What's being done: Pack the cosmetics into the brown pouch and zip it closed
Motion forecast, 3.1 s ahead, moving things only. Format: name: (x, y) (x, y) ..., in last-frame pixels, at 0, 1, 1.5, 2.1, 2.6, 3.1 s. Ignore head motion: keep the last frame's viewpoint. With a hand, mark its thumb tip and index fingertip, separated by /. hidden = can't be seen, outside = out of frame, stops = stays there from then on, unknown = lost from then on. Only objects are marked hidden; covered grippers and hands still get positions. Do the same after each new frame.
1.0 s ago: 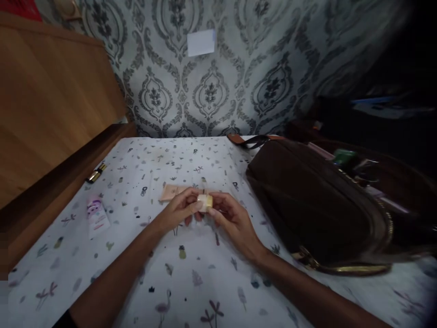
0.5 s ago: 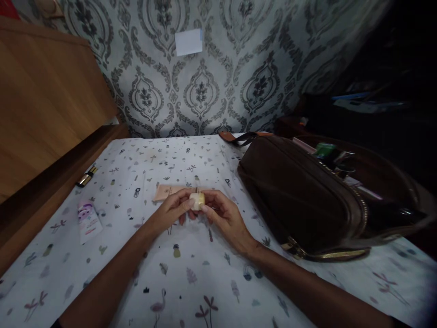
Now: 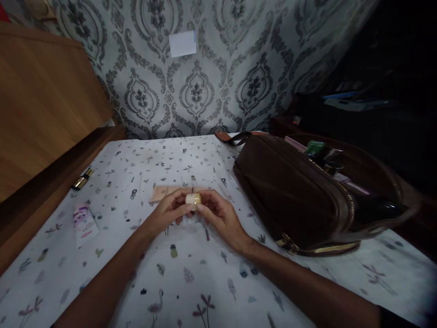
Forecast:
small cream jar with gold lid: (193, 200) (195, 204) (210, 203) outside (354, 190) (352, 192)
right hand: (196, 204)/(195, 197) (200, 201)/(199, 202) (211, 208)/(208, 198) outside (379, 190)/(364, 192) (382, 190)/(371, 195)

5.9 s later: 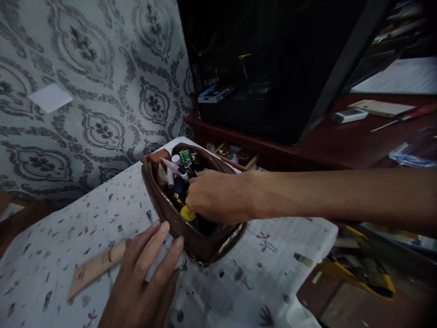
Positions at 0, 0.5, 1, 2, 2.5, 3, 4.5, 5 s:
small gold and black bottle: hidden hidden hidden outside outside hidden (63, 299) (56, 318)
left hand: (164, 266)/(182, 241) (165, 264)/(183, 242) (162, 262)/(182, 242) (86, 252)/(87, 239) (79, 246)/(84, 236) unknown
right hand: (200, 208)/(209, 214) (229, 257)/(261, 275) (236, 314)/(253, 321) unknown

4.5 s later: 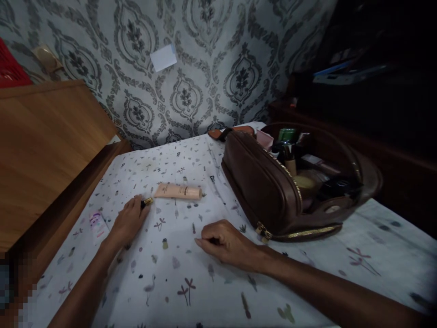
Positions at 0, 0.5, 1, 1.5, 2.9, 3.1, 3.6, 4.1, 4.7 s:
small gold and black bottle: (145, 203) (147, 210) (170, 227) (194, 208) (200, 210) (198, 208) (196, 209) (200, 221) (330, 209)
left hand: (147, 206)/(142, 197) (145, 214)/(146, 217) (174, 234)/(164, 235) (194, 214)/(189, 210) (190, 206)/(193, 213) (189, 205)/(193, 211) (196, 216)/(195, 210) (202, 226)/(200, 215) (287, 209)/(289, 186)
right hand: (197, 239)/(221, 245) (196, 237)/(218, 248) (191, 222)/(188, 217) (203, 196)/(206, 207) (206, 193)/(209, 210) (199, 204)/(201, 202) (202, 207)/(203, 206) (207, 225)/(205, 213) (403, 224)/(376, 197)

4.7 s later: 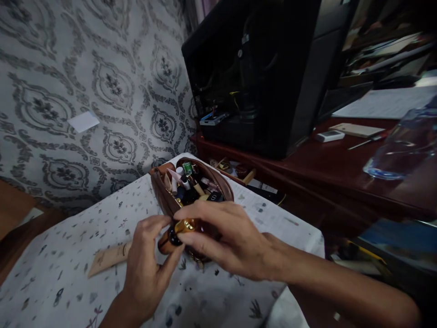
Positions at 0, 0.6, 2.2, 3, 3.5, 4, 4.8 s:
small gold and black bottle: (177, 235) (213, 197) hidden (190, 180) hidden hidden hidden
left hand: (175, 239)/(169, 220) (173, 239)/(180, 215) (169, 246)/(177, 220) (170, 243)/(178, 217) (174, 239)/(178, 217) stops
right hand: (181, 240)/(173, 225) (217, 192)/(214, 190) (182, 210)/(183, 218) (172, 168)/(178, 179) unknown

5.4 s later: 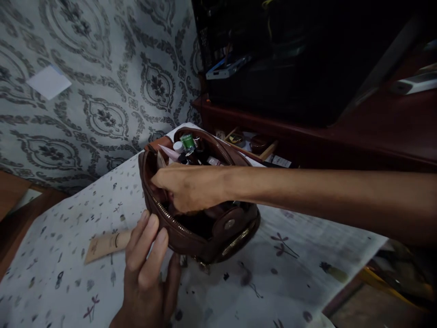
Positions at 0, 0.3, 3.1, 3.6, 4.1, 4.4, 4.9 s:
small pink and white tube: hidden outside hidden hidden (95, 283) (129, 270) (122, 275)
right hand: (177, 205)/(168, 207) (175, 201)/(170, 205) (160, 303)/(162, 296) (164, 306)/(160, 297) (155, 304)/(152, 292) (137, 276)/(135, 257) (128, 259)/(135, 253)

